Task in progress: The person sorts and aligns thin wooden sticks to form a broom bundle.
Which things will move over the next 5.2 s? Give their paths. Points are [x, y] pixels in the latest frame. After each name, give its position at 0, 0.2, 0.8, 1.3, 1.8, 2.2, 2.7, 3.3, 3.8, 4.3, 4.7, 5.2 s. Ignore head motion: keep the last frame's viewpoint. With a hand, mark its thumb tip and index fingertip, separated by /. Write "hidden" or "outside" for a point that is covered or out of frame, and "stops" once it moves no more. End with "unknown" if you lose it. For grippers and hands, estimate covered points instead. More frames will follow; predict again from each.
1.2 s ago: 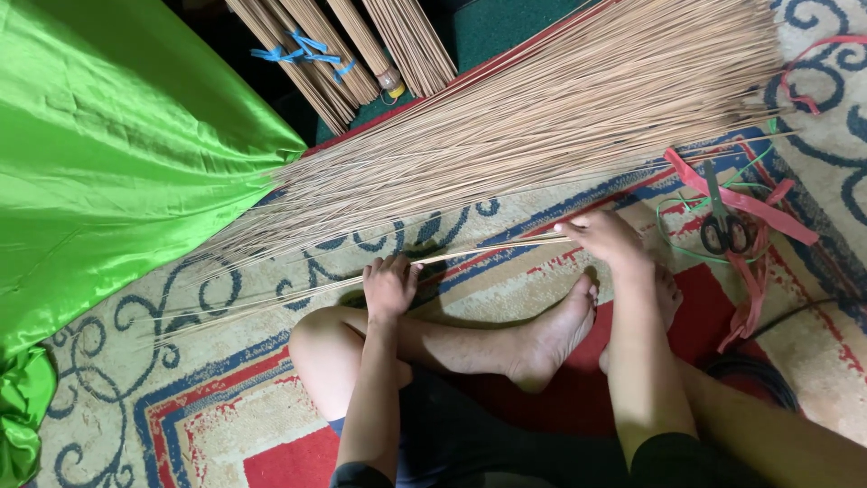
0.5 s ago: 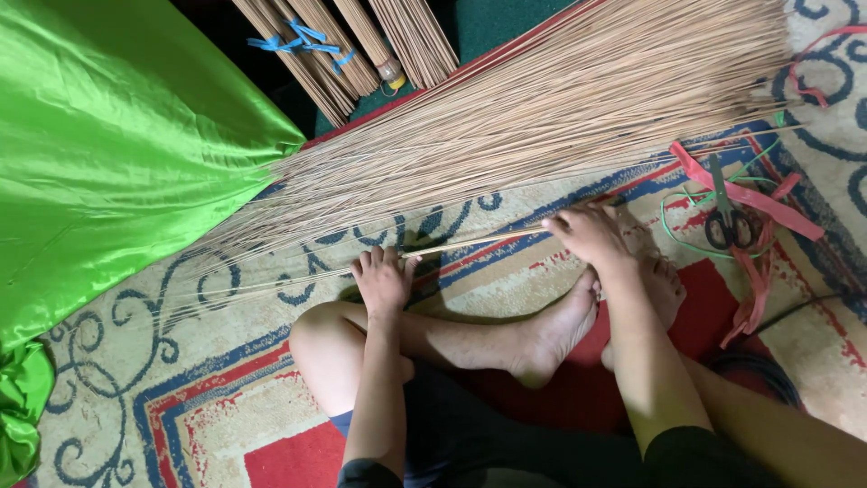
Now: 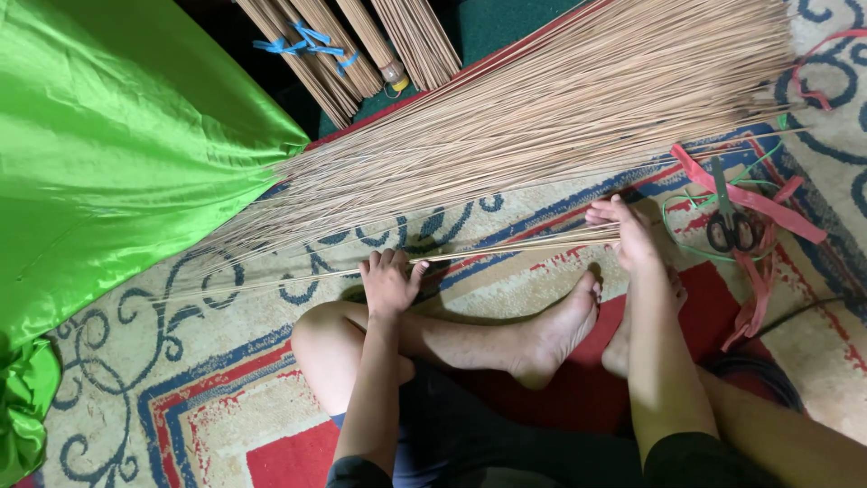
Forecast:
single thin wooden stick: hidden hidden hidden hidden hidden hidden [446, 227] [446, 244] [445, 241] [446, 249] stops
left hand: [429, 265]/[403, 266] [427, 263]/[403, 267] [426, 266]/[410, 266] [433, 270]/[423, 262] [428, 244]/[417, 222] [412, 248]/[413, 235] [366, 261]/[360, 257] [407, 259]/[398, 267] [387, 263]/[379, 266] [390, 267]/[379, 273] [393, 266]/[385, 272] [412, 261]/[404, 269]
right hand: [615, 196]/[595, 203] [585, 205]/[574, 213] [537, 245]/[543, 244] [545, 250]/[553, 237] [539, 244]/[544, 224] [540, 242]/[542, 222] [524, 215]/[523, 215] [524, 232]/[529, 229] [525, 223]/[528, 222] [506, 241]/[507, 239] [511, 237]/[514, 235] [501, 239]/[507, 242]

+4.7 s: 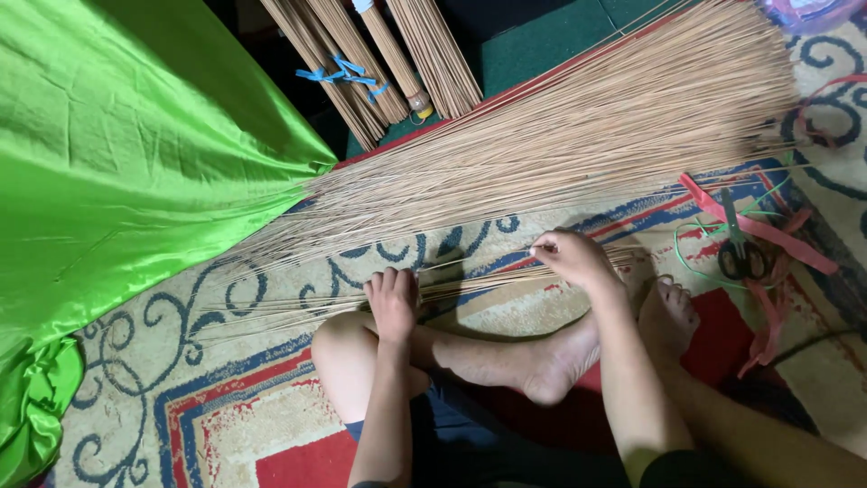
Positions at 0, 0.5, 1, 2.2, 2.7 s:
left hand: [416, 276]/[408, 282] [434, 272]/[426, 280] [450, 276]/[440, 279] [443, 276]/[434, 282] [409, 273]/[402, 273]
right hand: [530, 253]/[532, 252] [521, 254]/[525, 259] [515, 263]/[520, 266] [508, 259]/[506, 263] [509, 256]/[500, 252]

